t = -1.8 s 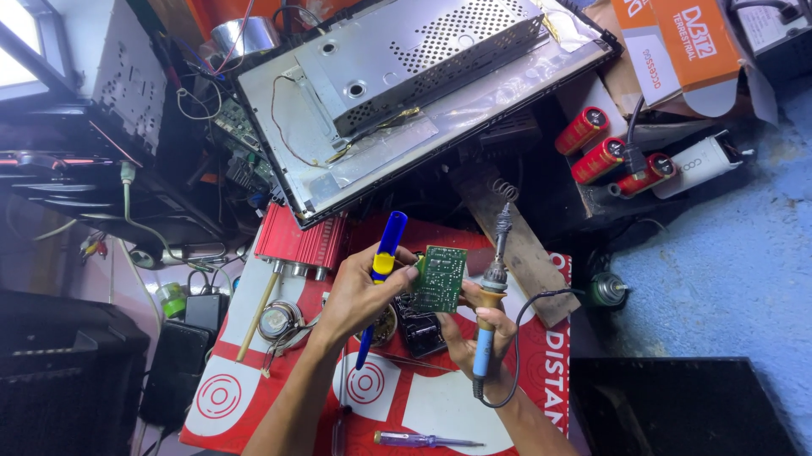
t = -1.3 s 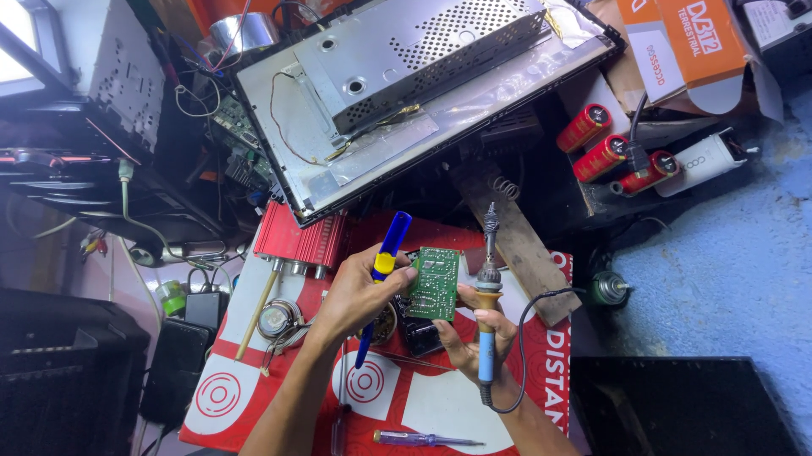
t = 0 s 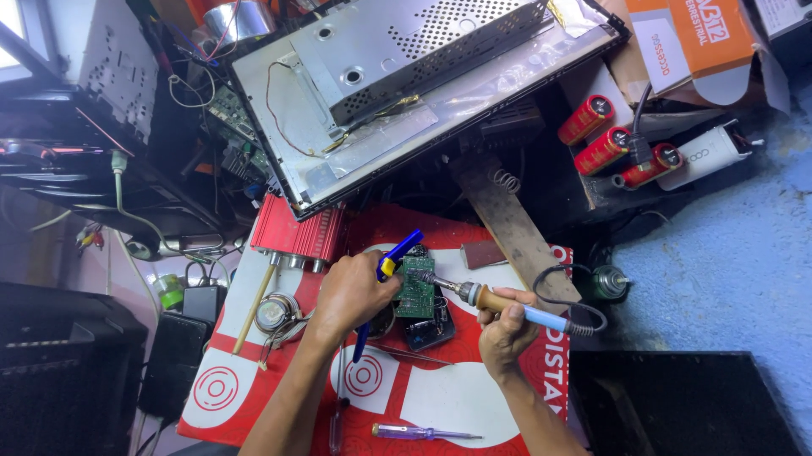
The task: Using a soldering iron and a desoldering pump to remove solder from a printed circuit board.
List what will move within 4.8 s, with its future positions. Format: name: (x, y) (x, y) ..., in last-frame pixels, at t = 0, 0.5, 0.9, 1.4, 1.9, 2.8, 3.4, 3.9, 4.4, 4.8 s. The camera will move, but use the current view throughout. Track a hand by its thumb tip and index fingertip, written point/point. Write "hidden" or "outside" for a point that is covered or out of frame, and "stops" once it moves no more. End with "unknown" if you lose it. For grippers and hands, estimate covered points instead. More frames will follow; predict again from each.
right hand: (520, 304)/(497, 294) (513, 304)/(494, 296) (489, 297)/(490, 294) (496, 324)/(492, 307) (493, 313)/(495, 305) (490, 311)/(491, 306) (493, 302)/(490, 297) (500, 298)/(491, 298) stops

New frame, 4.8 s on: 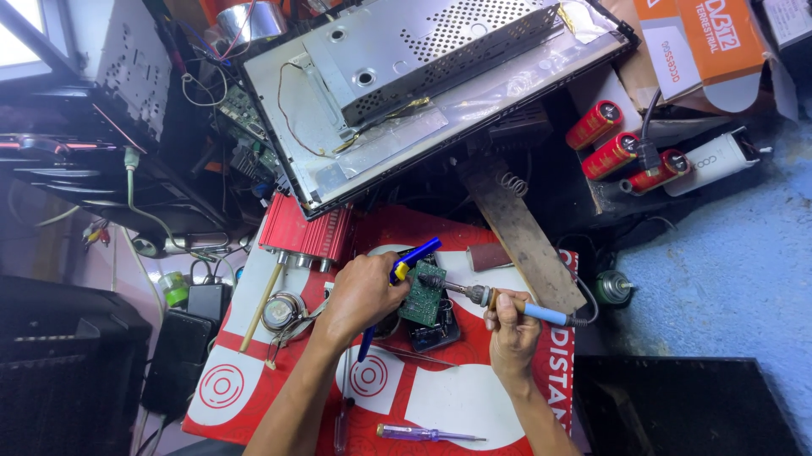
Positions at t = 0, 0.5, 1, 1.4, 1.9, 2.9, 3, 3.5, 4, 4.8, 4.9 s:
soldering iron with light blue handle: (497, 300) (499, 301) (497, 300) (498, 300) (497, 309) (492, 320) stops
right hand: (504, 297)/(497, 306) (506, 296)/(498, 306) (506, 297)/(494, 305) (506, 296)/(499, 308) (496, 310)/(494, 305) (489, 323)/(490, 314) stops

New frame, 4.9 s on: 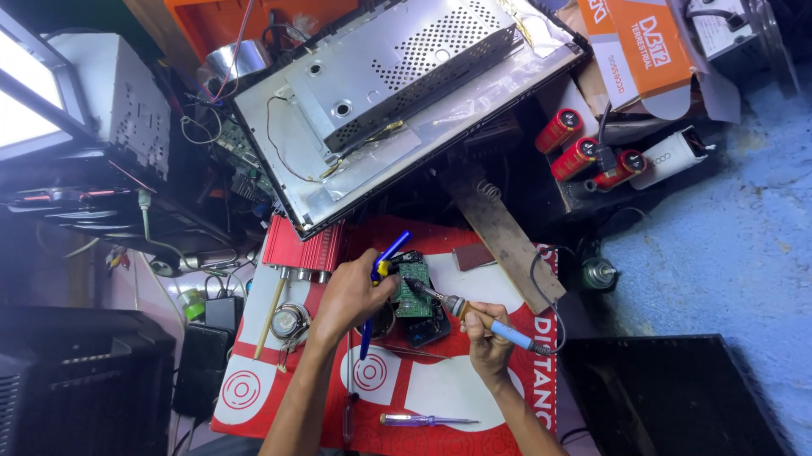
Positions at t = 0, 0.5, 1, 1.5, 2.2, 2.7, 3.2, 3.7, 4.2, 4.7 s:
blue and yellow desoldering pump: (376, 276) (349, 260) (361, 257) (387, 250) (332, 275) (331, 271) (363, 254) (376, 252) (385, 249) (323, 274)
left hand: (396, 277)/(379, 277) (369, 247)/(357, 252) (377, 243)/(369, 248) (405, 239)/(394, 243) (328, 279)/(352, 277) (345, 267)/(348, 255) (379, 245)/(373, 245) (393, 243)/(385, 242) (404, 242)/(398, 244) (307, 281)/(343, 276)

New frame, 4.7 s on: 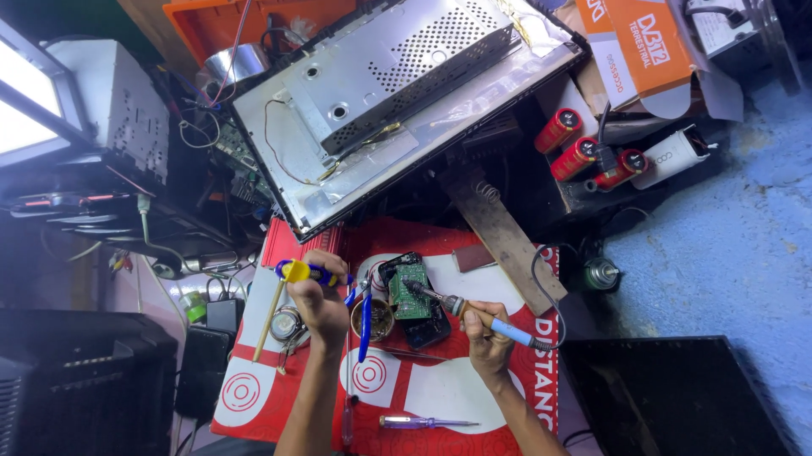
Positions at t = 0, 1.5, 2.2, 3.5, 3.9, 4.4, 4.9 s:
blue and yellow desoldering pump: (318, 275) (345, 261) (347, 255) (352, 258) (352, 261) (318, 272) (314, 278)
left hand: (302, 282)/(339, 278) (360, 251)/(353, 249) (362, 244)/(356, 243) (364, 246)/(360, 245) (365, 248)/(364, 247) (301, 274)/(330, 269) (326, 274)/(330, 268)

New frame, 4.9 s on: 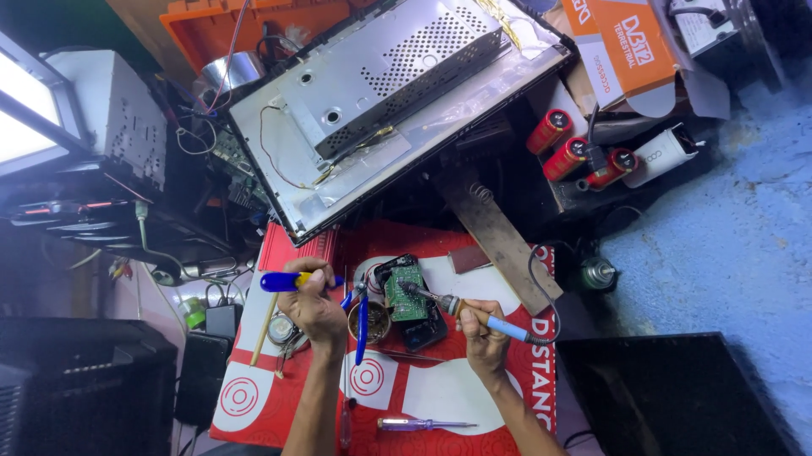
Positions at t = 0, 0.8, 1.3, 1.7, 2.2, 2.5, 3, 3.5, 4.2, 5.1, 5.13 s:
green printed circuit board: (406, 293) (406, 293) (406, 293) (406, 293) (406, 293) (406, 293) (407, 296) (407, 299) (416, 311) (430, 329) (430, 330)
soldering iron with light blue handle: (469, 314) (469, 314) (470, 314) (471, 312) (479, 309) (477, 310) (481, 309) (492, 308) stops
blue and yellow desoldering pump: (308, 281) (345, 266) (357, 268) (359, 269) (321, 284) (323, 285) (380, 286) (378, 286) (353, 314) (359, 328) (359, 328)
left hand: (321, 277)/(325, 271) (360, 254)/(354, 253) (371, 256)/(365, 251) (375, 259)/(370, 253) (339, 270)/(335, 268) (347, 266)/(336, 269) (396, 298)/(377, 305) (392, 297)/(387, 298) (390, 303)/(385, 318) (398, 319)/(393, 324) (399, 319)/(393, 324)
right hand: (465, 313)/(466, 305) (464, 314)/(465, 304) (464, 313)/(466, 306) (465, 312)/(466, 305) (478, 312)/(476, 303) (478, 312)/(475, 303) (482, 307)/(476, 300) (493, 307)/(488, 297) stops

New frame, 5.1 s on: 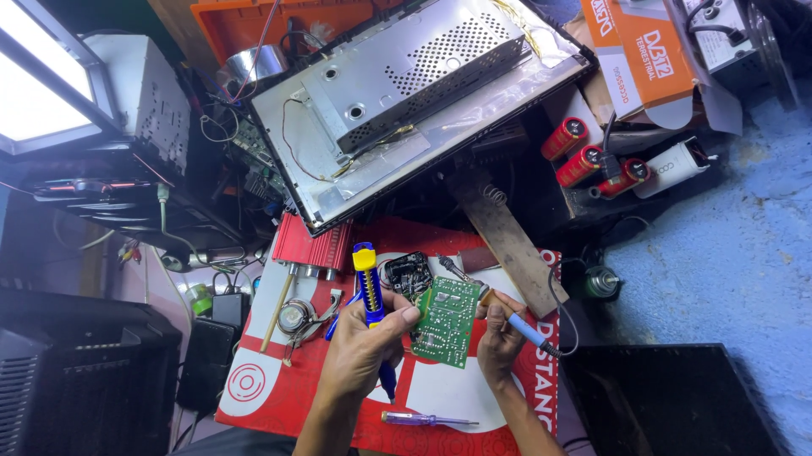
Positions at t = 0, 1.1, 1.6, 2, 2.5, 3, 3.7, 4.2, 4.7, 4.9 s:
green printed circuit board: (445, 322) (448, 324) (448, 321) (446, 319) (445, 317) (419, 287) (414, 285) stops
blue and yellow desoldering pump: (376, 317) (378, 317) (378, 316) (377, 315) (376, 314) (368, 297) (377, 278) (376, 303) (366, 316) (362, 318)
left hand: (415, 310)/(408, 314) (414, 311)/(409, 315) (416, 308)/(409, 313) (414, 307)/(408, 312) (414, 306)/(407, 311) (398, 285)/(391, 292) (386, 286)/(384, 266) (401, 344)/(370, 298) (392, 333)/(362, 296) (391, 329)/(355, 293)

